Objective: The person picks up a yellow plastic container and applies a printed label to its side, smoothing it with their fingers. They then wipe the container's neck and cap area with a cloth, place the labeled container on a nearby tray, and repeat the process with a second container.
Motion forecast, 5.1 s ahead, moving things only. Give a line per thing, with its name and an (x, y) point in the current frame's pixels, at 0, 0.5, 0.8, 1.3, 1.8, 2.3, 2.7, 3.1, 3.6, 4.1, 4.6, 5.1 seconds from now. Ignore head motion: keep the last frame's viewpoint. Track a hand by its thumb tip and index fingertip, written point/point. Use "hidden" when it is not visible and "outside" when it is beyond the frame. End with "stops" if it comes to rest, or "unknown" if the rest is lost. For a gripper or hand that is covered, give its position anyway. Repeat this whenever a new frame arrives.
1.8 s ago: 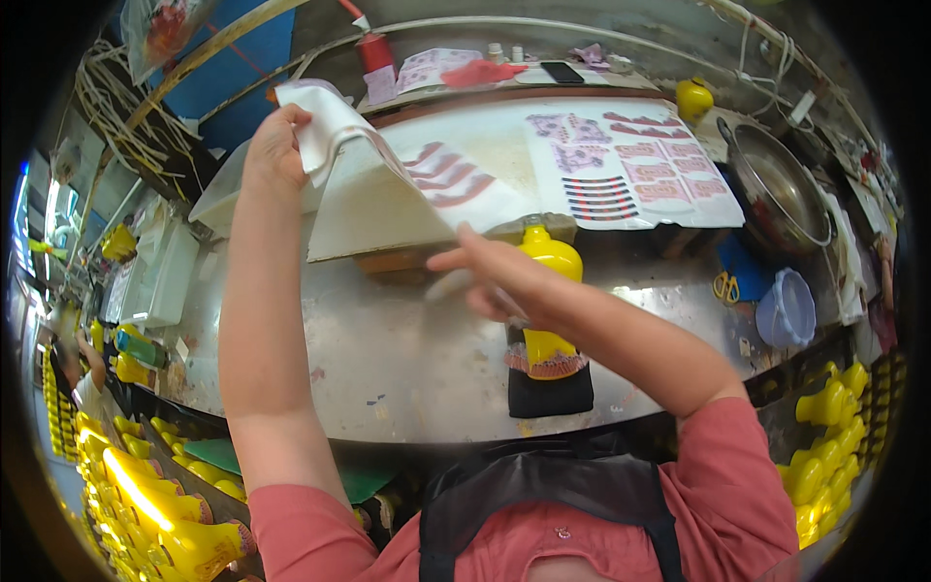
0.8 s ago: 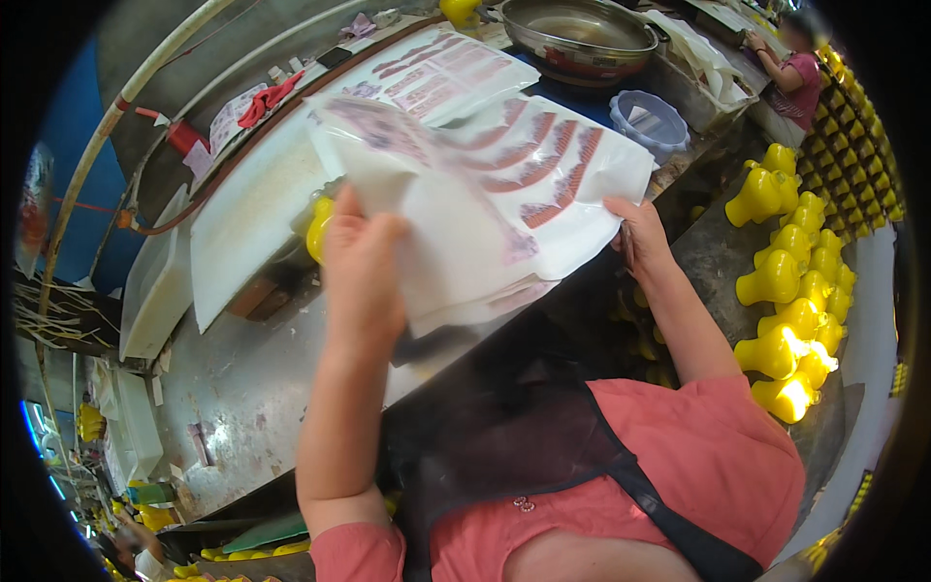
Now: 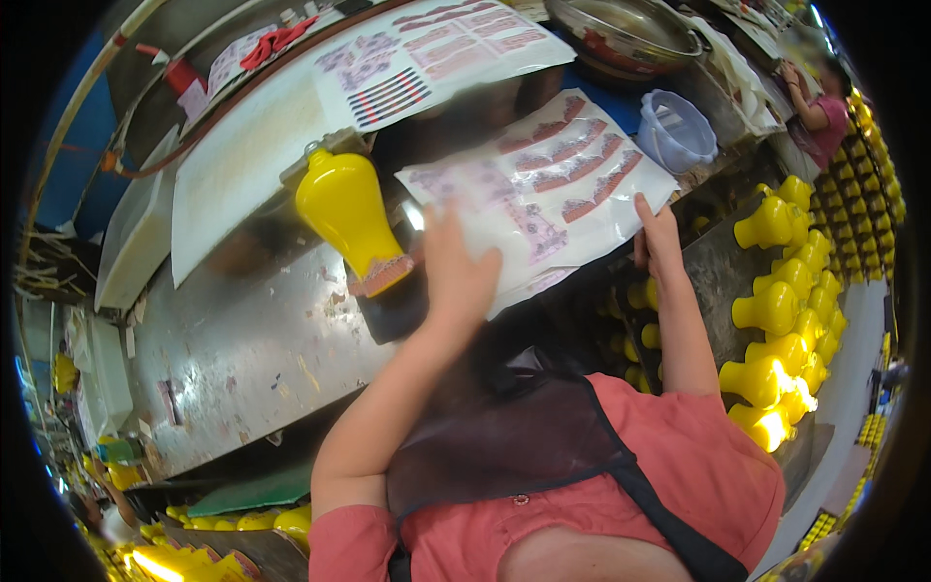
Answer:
white decal sheet with curved red patterns: (535, 196) (510, 201) stops
brown flat scraper: (642, 250) (538, 305) (462, 295) (456, 299) (459, 294) (388, 222) (393, 261) (466, 354) (470, 355) (454, 335) (436, 314) (439, 315)
left hand: (475, 246)/(435, 193) (371, 285)/(349, 262) (382, 276)/(352, 256) (386, 280)/(348, 262) (388, 280)/(343, 258) (391, 284)/(340, 248) (377, 286)/(344, 251) (388, 304)/(352, 272) (413, 311)/(364, 277) (412, 314)/(365, 277) (407, 303)/(359, 272) (405, 287)/(392, 269)
right hand: (636, 199)/(640, 200) (493, 242)/(481, 229) (406, 256)/(401, 199) (401, 269)/(400, 203) (415, 241)/(407, 202) (407, 236)/(380, 215) (420, 253)/(398, 233) (438, 302)/(412, 251) (435, 309)/(424, 250) (397, 283)/(387, 205) (391, 283)/(391, 191) (394, 277)/(391, 185)

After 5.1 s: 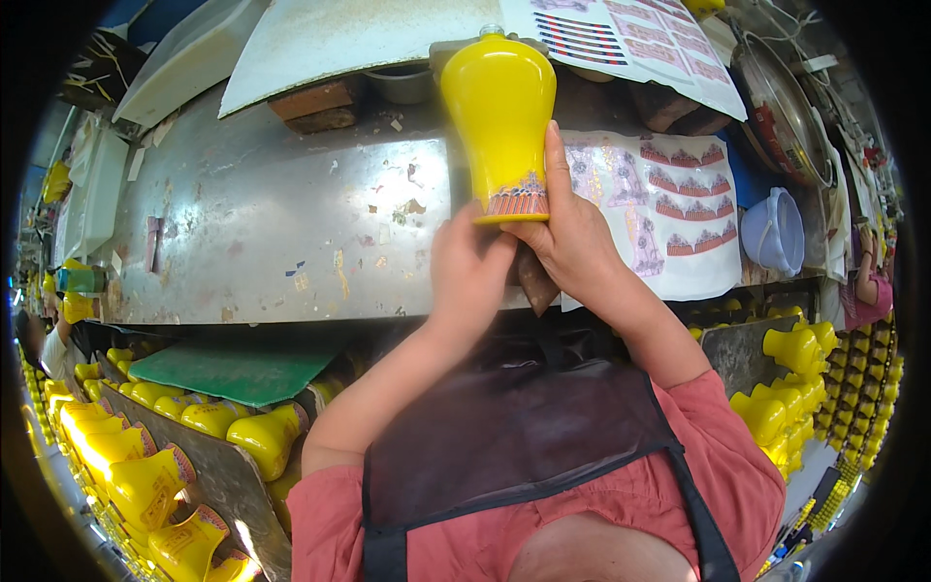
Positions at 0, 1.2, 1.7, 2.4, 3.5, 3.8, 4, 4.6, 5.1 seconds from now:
brown flat scraper: (537, 282) (566, 278) (571, 277) (552, 288) stops
left hand: (509, 233)/(498, 206) (509, 218)/(490, 138) (508, 222)/(477, 146) (494, 211)/(454, 151) (488, 203)/(446, 139) (488, 197)/(444, 140) (482, 197)/(445, 143) stops
right hand: (507, 217)/(555, 124) (527, 221)/(551, 153) (533, 211)/(532, 191) (510, 216)/(518, 188) (516, 204)/(515, 163) stops

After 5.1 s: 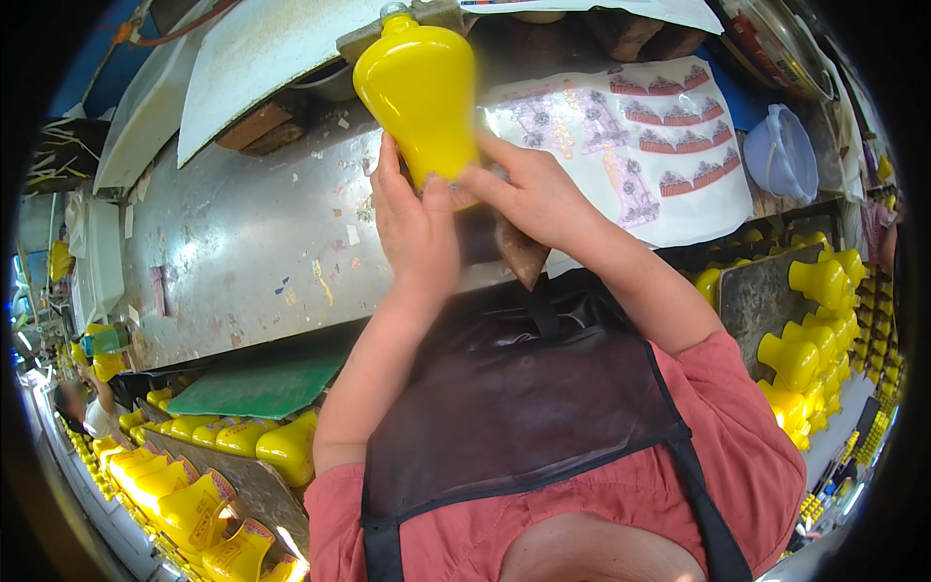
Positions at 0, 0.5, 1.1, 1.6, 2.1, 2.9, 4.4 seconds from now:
brown flat scraper: (522, 253) (528, 251) (528, 251) (467, 186) (467, 184) (467, 180) (476, 123)
left hand: (435, 181)/(389, 136) (422, 186)/(389, 135) (433, 185)/(390, 135) (460, 208)/(400, 140) (464, 191)/(404, 145) (454, 203)/(399, 143) (472, 206)/(388, 133)
right hand: (468, 171)/(461, 139) (469, 177)/(470, 124) (465, 182)/(470, 123) (489, 172)/(477, 135) (449, 190)/(425, 179) (494, 187)/(470, 157) (494, 141)/(479, 103)

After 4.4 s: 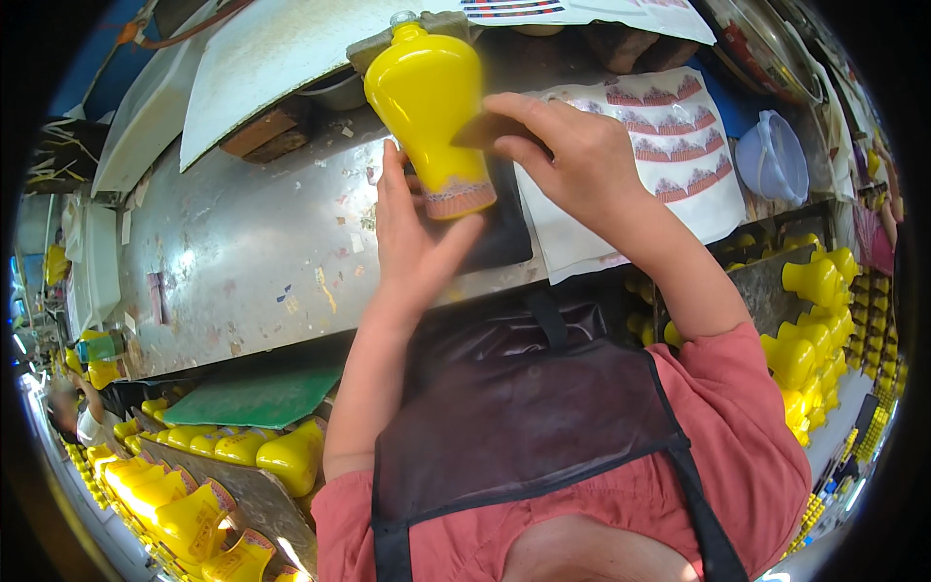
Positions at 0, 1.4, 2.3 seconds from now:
brown flat scraper: (483, 132) (522, 196) (498, 225)
left hand: (477, 213)/(394, 142) (463, 206)/(406, 125) (461, 213)/(402, 136)
right hand: (500, 150)/(487, 113) (525, 182)/(523, 155) (508, 215)/(499, 184)

